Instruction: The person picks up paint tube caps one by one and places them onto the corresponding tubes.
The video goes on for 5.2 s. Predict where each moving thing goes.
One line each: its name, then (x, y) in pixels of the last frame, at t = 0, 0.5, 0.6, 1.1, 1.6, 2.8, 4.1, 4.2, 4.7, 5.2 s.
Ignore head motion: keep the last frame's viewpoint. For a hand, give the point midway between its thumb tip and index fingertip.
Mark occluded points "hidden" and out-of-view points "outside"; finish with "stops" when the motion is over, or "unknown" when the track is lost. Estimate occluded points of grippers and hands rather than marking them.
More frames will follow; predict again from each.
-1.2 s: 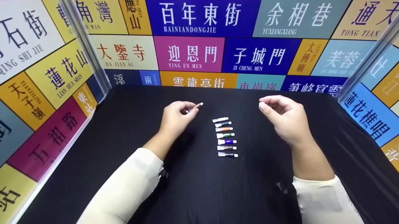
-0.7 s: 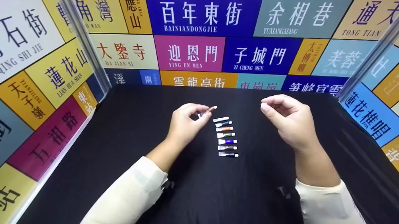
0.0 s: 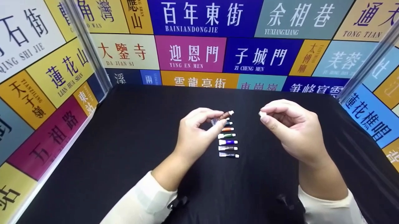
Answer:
brown paint tube: (223, 117) (227, 122) (226, 122) (230, 128) (230, 129) (234, 135) (232, 132) stops
small white tube cap: (262, 114) (259, 115) (258, 115) (253, 121) (248, 125) (247, 131) (245, 129) stops
left hand: (228, 114) (232, 120) (232, 121) (235, 125) (236, 126) (241, 133) (239, 130) stops
right hand: (266, 113) (264, 115) (263, 115) (257, 122) (252, 124) (251, 129) (250, 129) (249, 128) (250, 127) (251, 125)

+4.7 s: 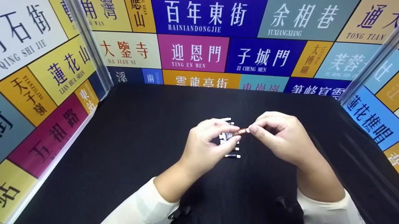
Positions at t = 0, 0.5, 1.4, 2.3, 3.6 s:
brown paint tube: (236, 133) (235, 131) (234, 131) (235, 130) (229, 159)
small white tube cap: (248, 130) (247, 127) (247, 127) (249, 127) (238, 161)
left hand: (242, 130) (241, 129) (241, 129) (239, 128) (232, 157)

